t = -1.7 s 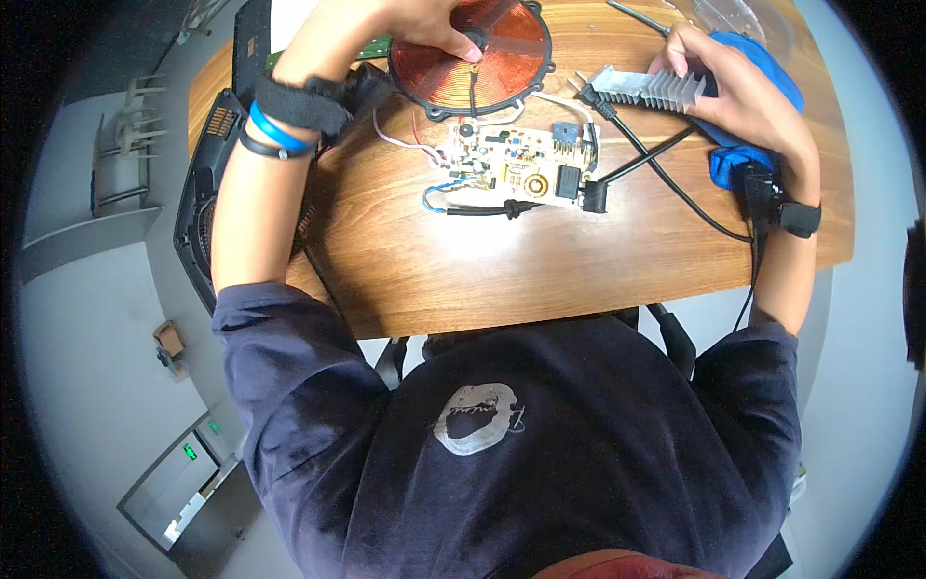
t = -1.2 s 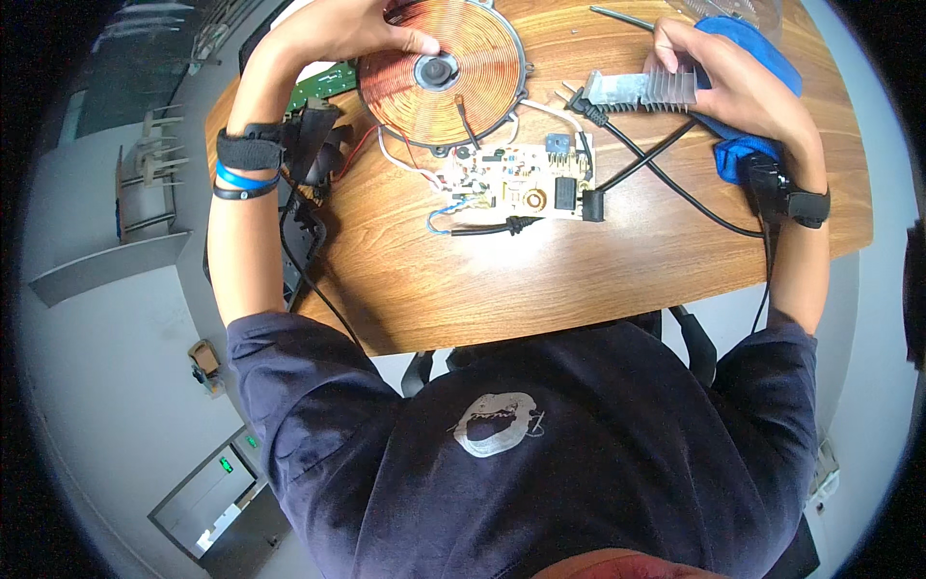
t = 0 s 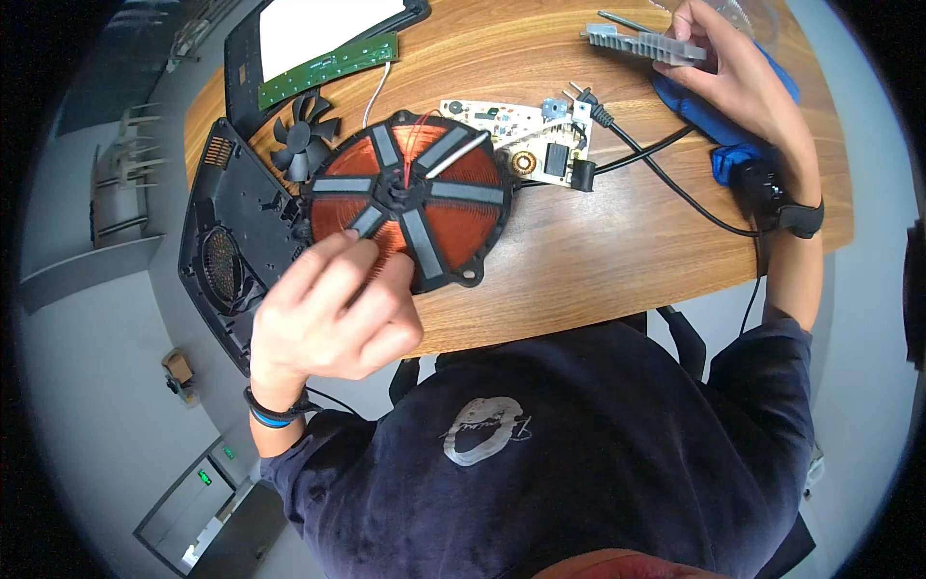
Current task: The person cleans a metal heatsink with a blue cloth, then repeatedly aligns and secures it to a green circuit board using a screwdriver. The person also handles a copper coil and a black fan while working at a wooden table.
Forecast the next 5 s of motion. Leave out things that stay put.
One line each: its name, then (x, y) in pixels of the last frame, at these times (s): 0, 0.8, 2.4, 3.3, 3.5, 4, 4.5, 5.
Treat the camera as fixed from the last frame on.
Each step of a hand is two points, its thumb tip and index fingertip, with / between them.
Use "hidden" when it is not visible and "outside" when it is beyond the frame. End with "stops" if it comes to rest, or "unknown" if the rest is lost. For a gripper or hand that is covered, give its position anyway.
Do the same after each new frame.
round copper induction coil: (405, 200) (441, 209) (441, 209) (441, 209) (441, 209) (441, 209) (441, 209) (461, 191)
finned metal heatsink: (644, 45) (587, 28) (614, 43) (549, 101) (533, 119) (588, 148) (601, 134) (583, 80)
wide green main circuit board: (521, 142) (524, 144) (495, 55) (495, 68) (508, 76) (529, 97) (526, 100) (452, 42)
left hand: (384, 290)/(380, 306) (482, 150)/(478, 119) (482, 57)/(465, 41) (494, 79)/(479, 56) (499, 89)/(483, 73) (515, 122)/(508, 94) (529, 116)/(513, 82) (478, 53)/(428, 18)
right hand: (670, 61)/(688, 35) (619, 31)/(638, 13) (637, 58)/(605, 13) (599, 94)/(577, 69) (593, 115)/(565, 91) (636, 137)/(621, 122) (646, 142)/(636, 125) (613, 70)/(602, 52)

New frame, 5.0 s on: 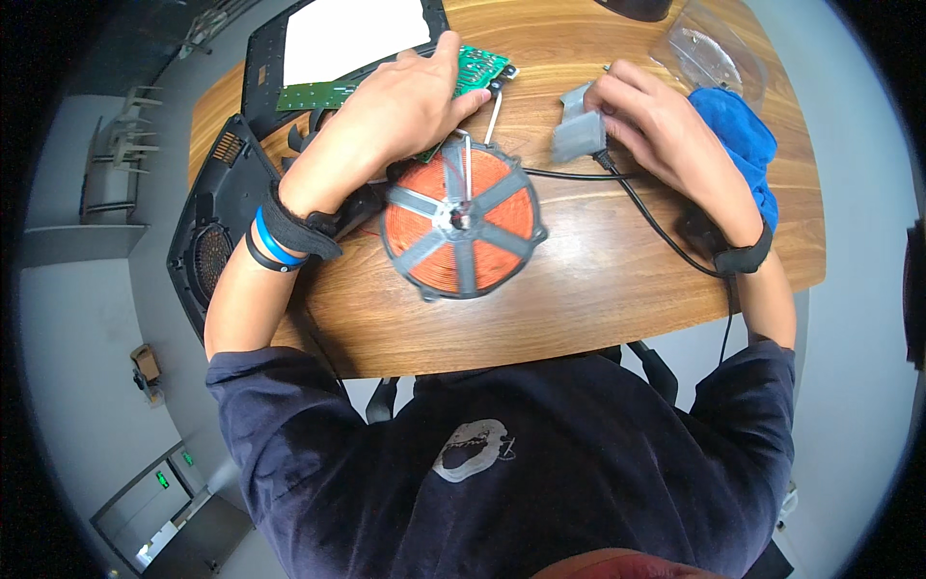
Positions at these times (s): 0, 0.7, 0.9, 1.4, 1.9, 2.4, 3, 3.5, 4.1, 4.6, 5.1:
round copper induction coil: (460, 219) (541, 229) stops
finned metal heatsink: (579, 127) (554, 121) (556, 117) (599, 104) (586, 111) (564, 119) (560, 106) (569, 115) (561, 103) (554, 107) (541, 90)
wide green main circuit board: (466, 80) (471, 126) (475, 121) (484, 101) (500, 108) (483, 150) (478, 154) (479, 149) (492, 157) (484, 155) (477, 153)
left hand: (488, 94)/(447, 54) (490, 141)/(454, 86) (485, 140)/(460, 82) (482, 127)/(477, 68) (494, 137)/(499, 82) (499, 179)/(498, 82) (497, 185)/(496, 81) (500, 156)/(494, 74) (528, 146)/(493, 76) (522, 132)/(486, 77) (514, 121)/(471, 76)
right hand: (606, 121)/(599, 103) (558, 157)/(561, 101) (568, 151)/(564, 88) (635, 121)/(589, 71) (620, 119)/(558, 57) (596, 115)/(567, 78) (581, 88)/(554, 56) (591, 86)/(557, 62) (578, 76)/(549, 55) (572, 83)/(544, 59) (552, 66)/(521, 40)

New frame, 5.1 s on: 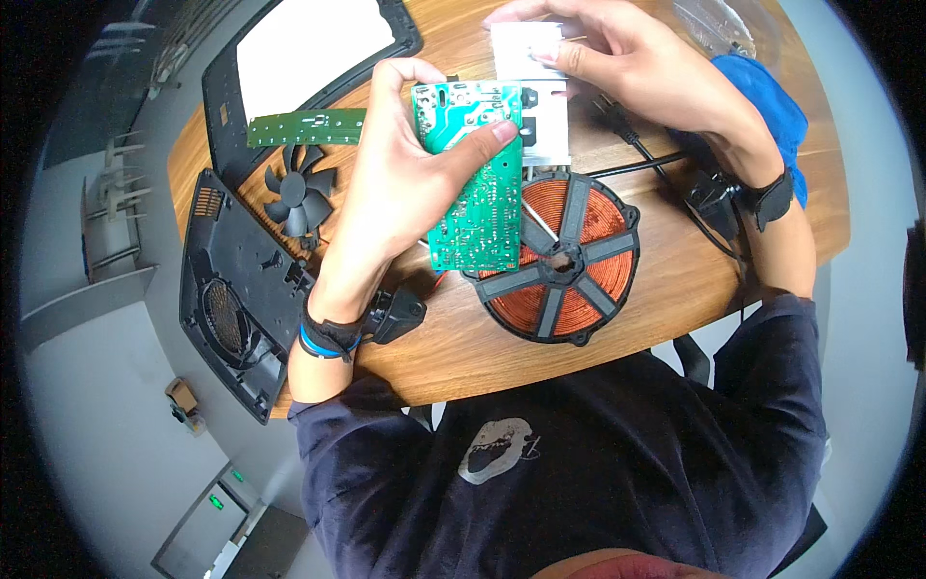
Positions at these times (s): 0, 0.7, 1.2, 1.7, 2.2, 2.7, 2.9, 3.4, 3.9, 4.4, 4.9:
finned metal heatsink: (535, 90) (524, 79) (519, 77) (517, 79) (516, 81) (515, 84) (515, 88) (523, 92) (518, 94) (514, 93) (510, 96)
left hand: (509, 132)/(448, 84) (491, 117)/(442, 80) (489, 112)/(427, 72) (496, 117)/(431, 76) (495, 118)/(432, 77) (490, 122)/(443, 86) (491, 123)/(439, 86) (500, 125)/(451, 89) (496, 123)/(449, 92) (496, 120)/(450, 96) (503, 115)/(457, 91)
right hand: (544, 59)/(500, 29) (553, 64)/(523, 24) (544, 63)/(514, 25) (540, 67)/(519, 33) (539, 73)/(511, 29) (573, 37)/outside outside (722, 36)/(714, 19) (708, 45)/(705, 35) (700, 21)/outside (709, 25)/(704, 17)

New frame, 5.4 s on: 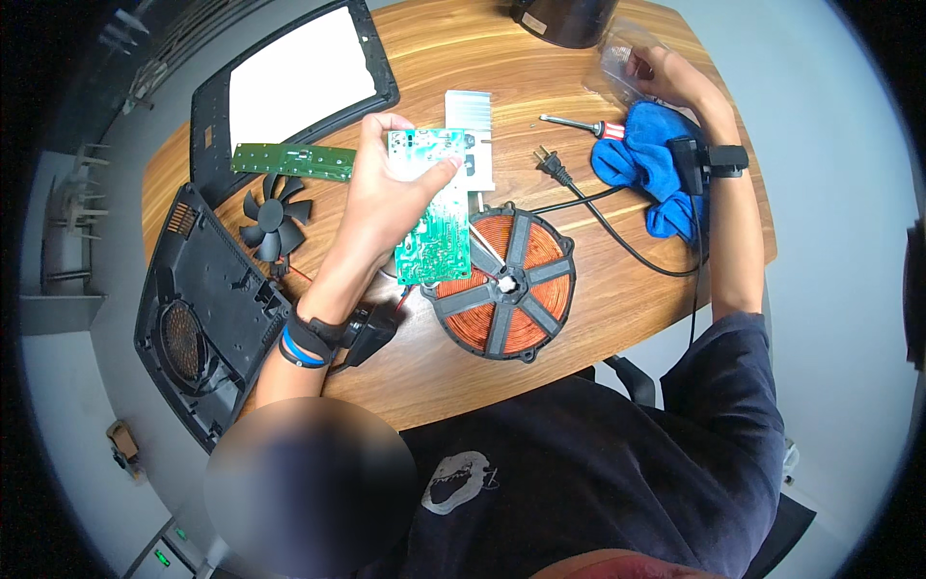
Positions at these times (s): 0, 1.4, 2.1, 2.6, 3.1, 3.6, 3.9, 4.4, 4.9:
finned metal heatsink: (472, 139) (458, 138) (453, 145) stops
wide green main circuit board: (431, 207) (416, 218) stops
red-handled screwdriver: (603, 130) (603, 130) (603, 130) (600, 129) (597, 127) (593, 125) (582, 117) (531, 92) (501, 147)
small metal screw: hidden hidden hidden (482, 138) (467, 156) (435, 142) (431, 138) (432, 143) (436, 158)
left hand: (458, 165)/(416, 132) (438, 179)/(419, 129) (430, 181)/(407, 140) (455, 173)/(451, 126) (456, 164)/(453, 146) (424, 155)/(424, 137) (420, 148)/(428, 132) (423, 157)/(429, 134) (432, 168)/(400, 164)
right hand: (639, 81)/(634, 67) (637, 88)/(630, 80) (589, 77)/(585, 70) (494, 142)/(482, 129) (478, 161)/(472, 138) (586, 123)/(586, 105) (582, 122)/(579, 105) (529, 98)/(505, 79) (514, 156)/(497, 141)

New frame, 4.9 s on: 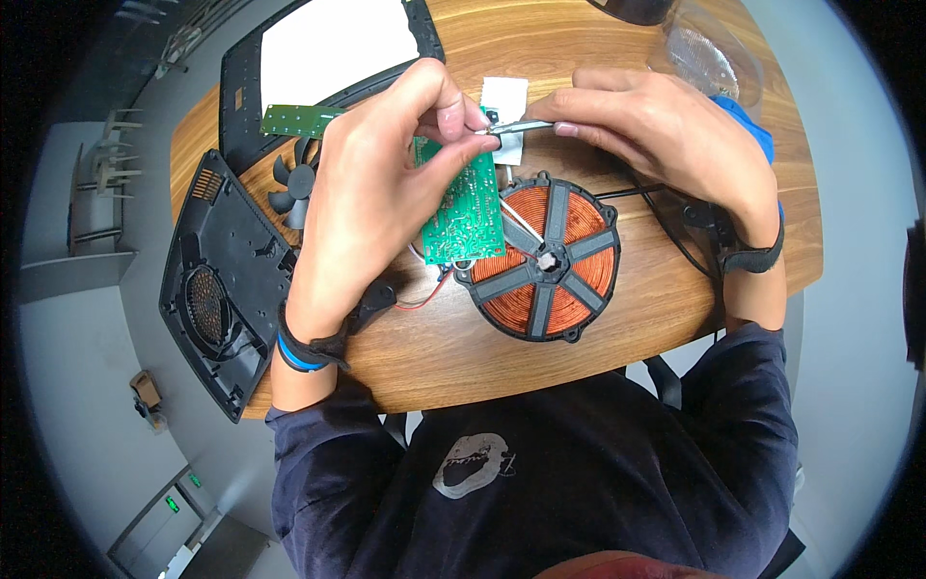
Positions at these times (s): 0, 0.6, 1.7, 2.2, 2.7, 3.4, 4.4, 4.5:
red-handled screwdriver: (557, 124) (559, 125) (588, 126) (585, 122) (548, 104) (569, 117) (540, 115) (540, 115)
small metal screw: (483, 132) (480, 130) (488, 117) hidden hidden (506, 139) (477, 120) (478, 120)
left hand: (478, 142)/(442, 136) (468, 140)/(432, 138) (479, 135)/(436, 140) (470, 162)/(472, 130) (475, 193)/(488, 144) (498, 144)/(499, 109) (470, 136)/(460, 118) (470, 135)/(460, 117)
right hand: (572, 136)/(552, 117) (570, 135)/(553, 119) (570, 152)/(561, 112) (569, 139)/(557, 114) (543, 119)/(535, 100) (521, 144)/(513, 118) (535, 126)/(545, 105) (536, 128)/(544, 105)

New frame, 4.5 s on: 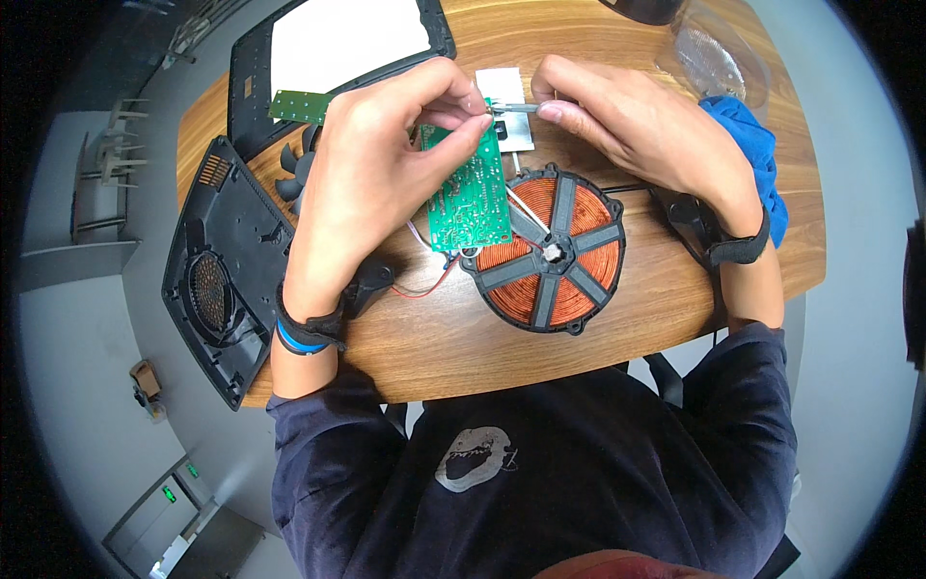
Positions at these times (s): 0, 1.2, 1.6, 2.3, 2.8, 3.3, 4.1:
red-handled screwdriver: (550, 109) (547, 121) (534, 140) (533, 140) (571, 127) (592, 107) (635, 80)
small metal screw: (489, 110) (495, 120) hidden hidden (488, 118) (480, 97) (528, 55)
left hand: (481, 125)/(472, 107) (475, 132)/(480, 113) (478, 147)/(471, 120) (487, 152)/(477, 118) (483, 131)/(483, 109) (488, 103)/(478, 44) (494, 102)/(484, 99)
right hand: (546, 120)/(554, 98) (549, 132)/(546, 109) (551, 144)/(535, 119) (546, 145)/(519, 117) (561, 155)/(550, 110) (613, 128)/(596, 87) (659, 103)/(645, 58)

